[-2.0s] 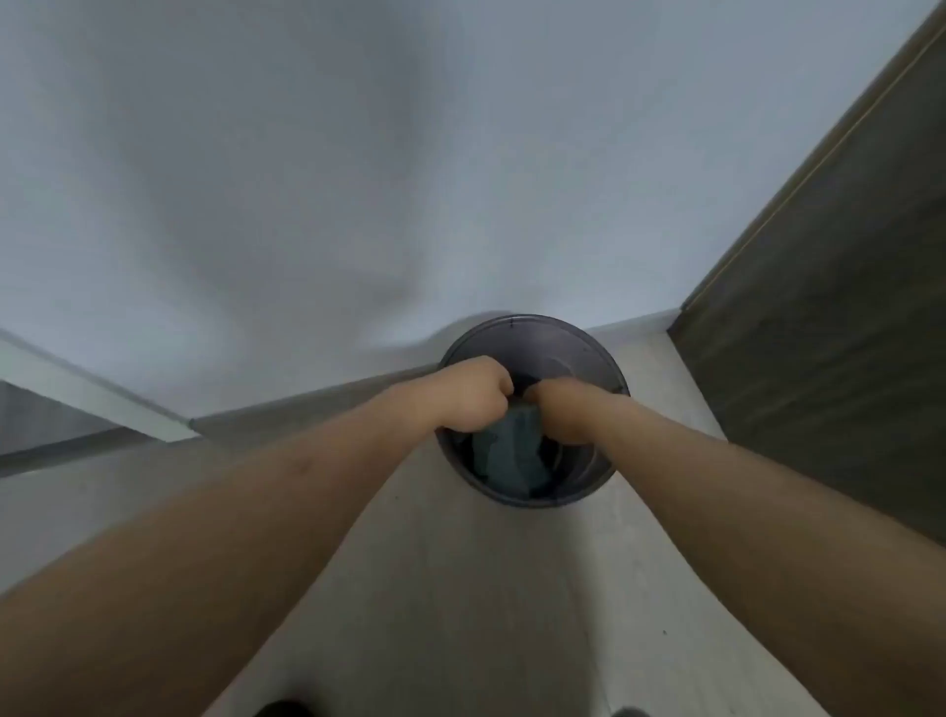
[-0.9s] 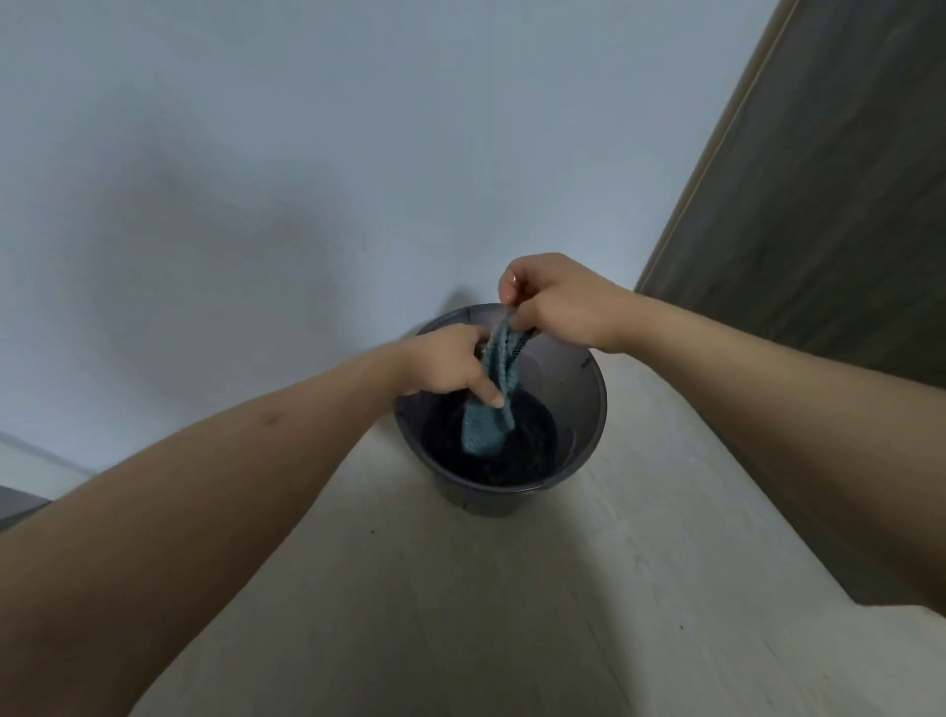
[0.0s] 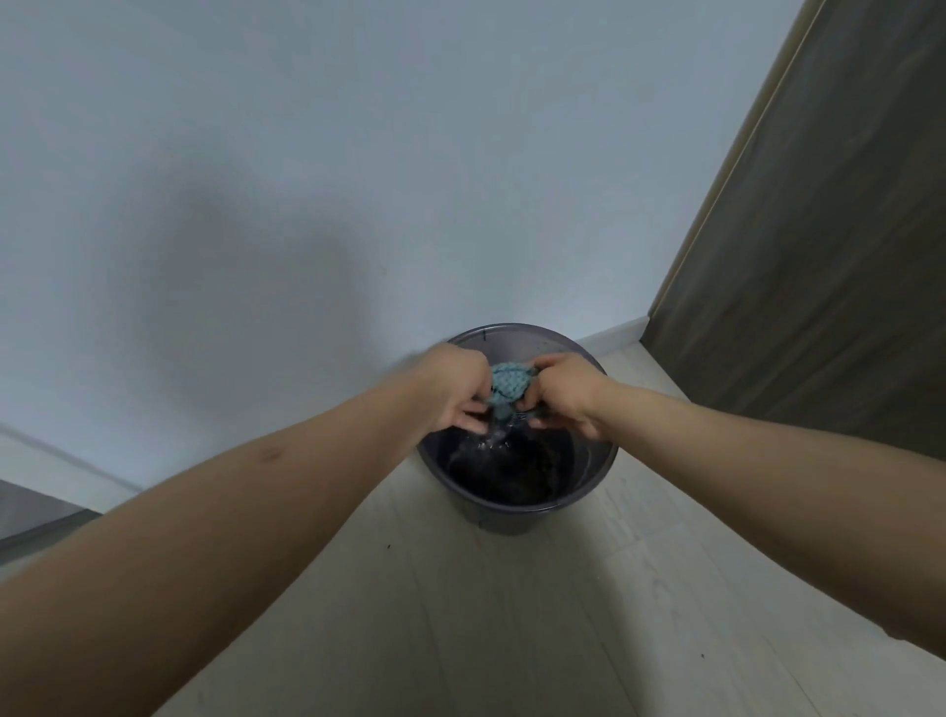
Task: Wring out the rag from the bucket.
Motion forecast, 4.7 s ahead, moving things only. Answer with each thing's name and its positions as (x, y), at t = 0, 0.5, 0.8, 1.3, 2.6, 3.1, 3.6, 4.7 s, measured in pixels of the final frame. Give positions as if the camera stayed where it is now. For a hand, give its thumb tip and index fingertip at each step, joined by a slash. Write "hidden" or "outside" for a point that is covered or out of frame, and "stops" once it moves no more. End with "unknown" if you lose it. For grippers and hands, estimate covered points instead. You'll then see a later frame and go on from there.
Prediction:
teal cleaning rag: (510, 383) (517, 379) (507, 374) (521, 392) (500, 399) hidden hidden outside
left hand: (479, 399)/(487, 383) (522, 430)/(540, 412) (521, 408)/(518, 396) (535, 446)/(518, 432) (556, 417)/(515, 403) (518, 410)/(508, 415) (507, 382)/(500, 386) outside
right hand: (527, 413)/(508, 381) (545, 400)/(512, 357) (555, 401)/(506, 342) (533, 404)/(533, 389) (515, 377)/(508, 361) (536, 378)/(542, 376) (541, 412)/(552, 406) outside

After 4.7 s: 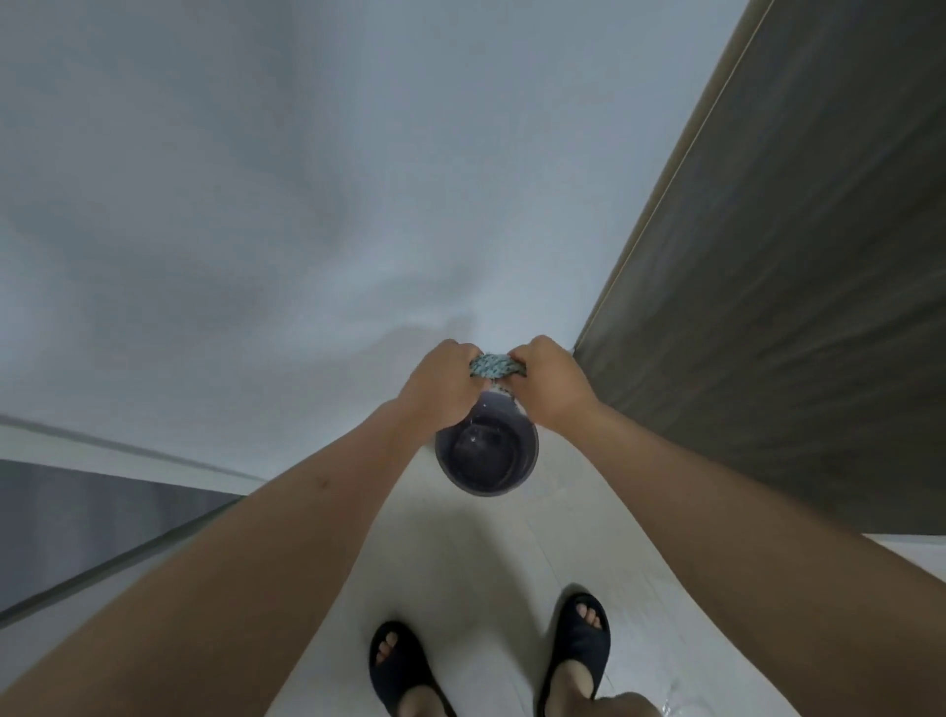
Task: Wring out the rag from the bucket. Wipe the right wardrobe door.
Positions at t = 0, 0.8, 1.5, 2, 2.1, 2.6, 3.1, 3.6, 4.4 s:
teal cleaning rag: (495, 365) (755, 133) hidden hidden hidden hidden hidden hidden hidden
left hand: (487, 374)/(477, 376) (630, 123)/(627, 121) unknown
right hand: (507, 375)/(512, 382) outside unknown

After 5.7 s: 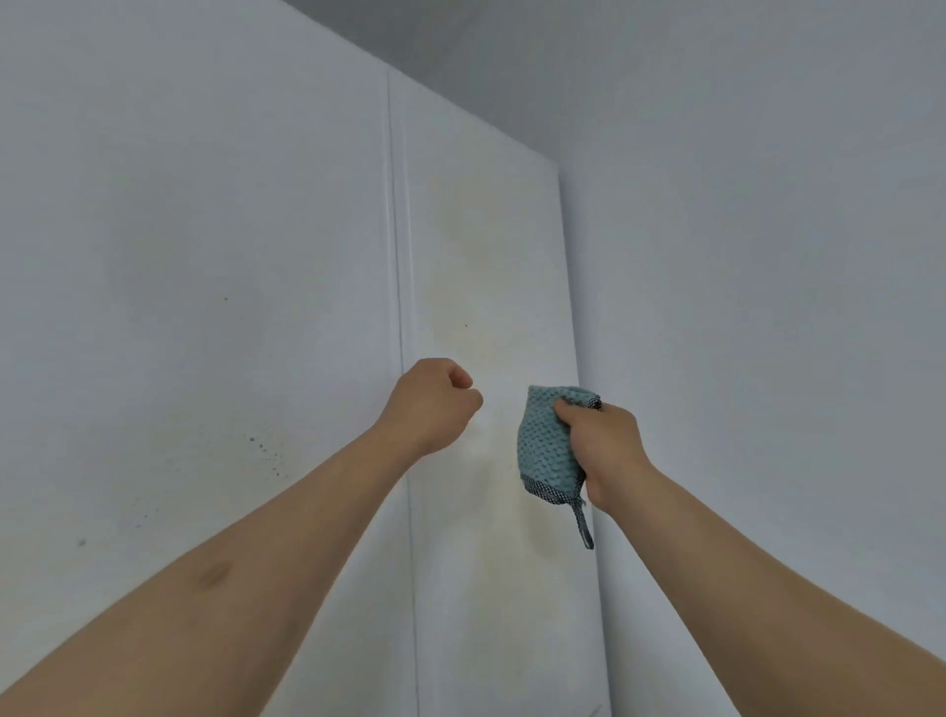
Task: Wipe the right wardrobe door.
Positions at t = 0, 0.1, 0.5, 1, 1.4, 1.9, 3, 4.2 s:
teal cleaning rag: (548, 444) (548, 410) (524, 307) (492, 217) (462, 209) (493, 234) (474, 198) (537, 197)
left hand: (473, 392)/(470, 384) (474, 354)/(471, 346) (450, 253)/(443, 239) (423, 240)/(432, 229) (410, 236)/(418, 211) (410, 243)/(417, 230) (406, 217)/(420, 206) (451, 245)/(441, 212)
right hand: (556, 407)/(553, 409) (554, 373)/(551, 375) (533, 274)/(530, 286) (492, 219)/(478, 228) (441, 219)/(438, 193) (478, 250)/(478, 219) (453, 211)/(450, 181) (515, 196)/(521, 177)

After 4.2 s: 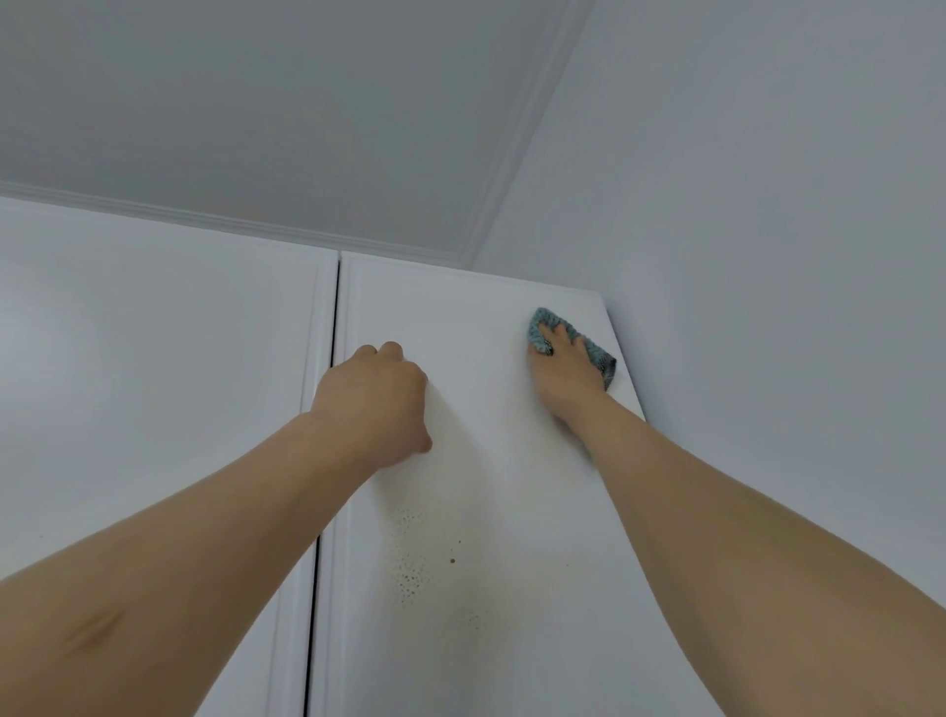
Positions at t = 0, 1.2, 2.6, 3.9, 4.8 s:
teal cleaning rag: (569, 340) (379, 304) (566, 350) (539, 390) (554, 471)
left hand: (425, 435)/(412, 393) (307, 358)/(331, 350) (449, 398)/(460, 360) (362, 431)/(377, 409) (306, 543)/(350, 468)
right hand: (534, 346)/(543, 321) (339, 336)/(339, 295) (538, 370)/(542, 335) (515, 420)/(514, 380) (516, 498)/(523, 451)

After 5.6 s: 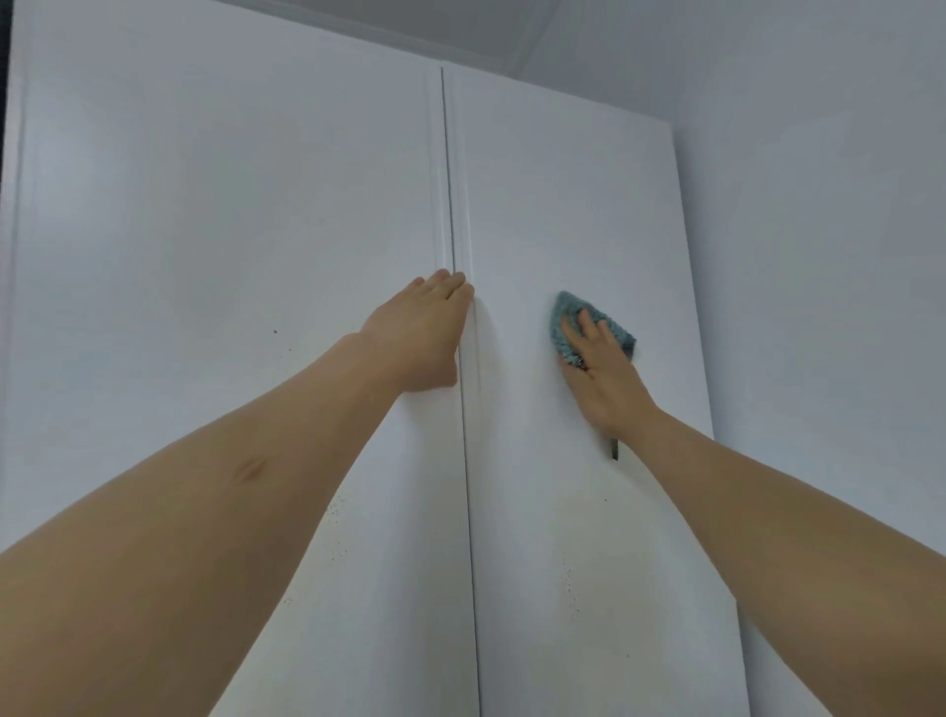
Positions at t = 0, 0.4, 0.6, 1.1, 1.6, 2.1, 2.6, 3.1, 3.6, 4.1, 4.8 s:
teal cleaning rag: (585, 327) (518, 341) (531, 367) (645, 336) (545, 371) (615, 346) (633, 293) (643, 349) (639, 377) (521, 415) (687, 426)
left hand: (449, 368)/(462, 287) (477, 392)/(478, 294) (489, 429)/(489, 309) (482, 429)/(487, 310) (484, 429)/(489, 310) (498, 405)/(508, 303) (538, 405)/(540, 298) (543, 411)/(554, 293) (503, 416)/(529, 321) (467, 414)/(492, 343) (517, 523)/(513, 405)
right hand: (566, 359)/(567, 316) (481, 392)/(462, 342) (525, 416)/(500, 371) (612, 354)/(620, 318) (538, 414)/(518, 371) (581, 371)/(590, 329) (614, 323)/(609, 285) (609, 372)/(618, 332) (618, 407)/(612, 369) (478, 462)/(466, 414) (664, 444)/(672, 407)

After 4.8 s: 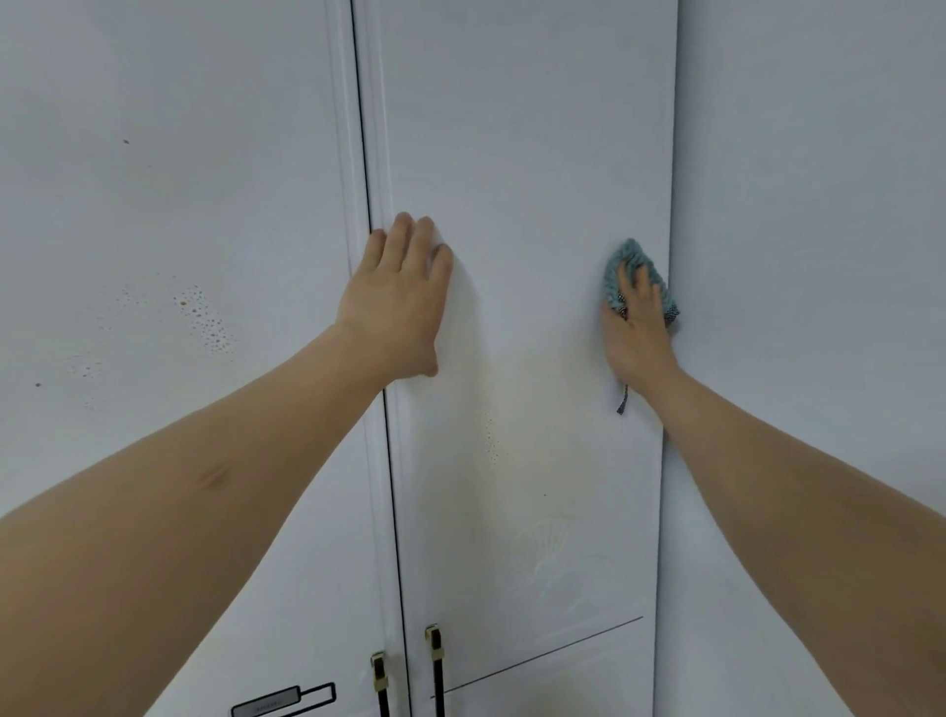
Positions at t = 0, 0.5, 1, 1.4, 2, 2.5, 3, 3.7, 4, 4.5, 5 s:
teal cleaning rag: (636, 282) (525, 330) (645, 316) (572, 354) (592, 368) (523, 400) (447, 452) (527, 470) (497, 442) (471, 381) (461, 505)
left hand: (434, 371)/(433, 248) (439, 370)/(437, 242) (441, 371)/(437, 241) (424, 365)/(439, 246) (392, 363)/(431, 277) (380, 376)/(410, 286) (392, 388)/(429, 324) (519, 437)/(499, 448) (488, 395)/(501, 405) (415, 362)/(427, 359) (399, 426)/(424, 375)
right hand: (608, 301)/(625, 262) (487, 366)/(488, 319) (618, 333)/(635, 297) (533, 366)/(559, 331) (569, 395)/(570, 354) (492, 416)/(518, 383) (456, 420)/(434, 424) (521, 412)/(521, 424) (486, 461)/(508, 414) (501, 412)/(485, 375) (489, 494)/(464, 483)

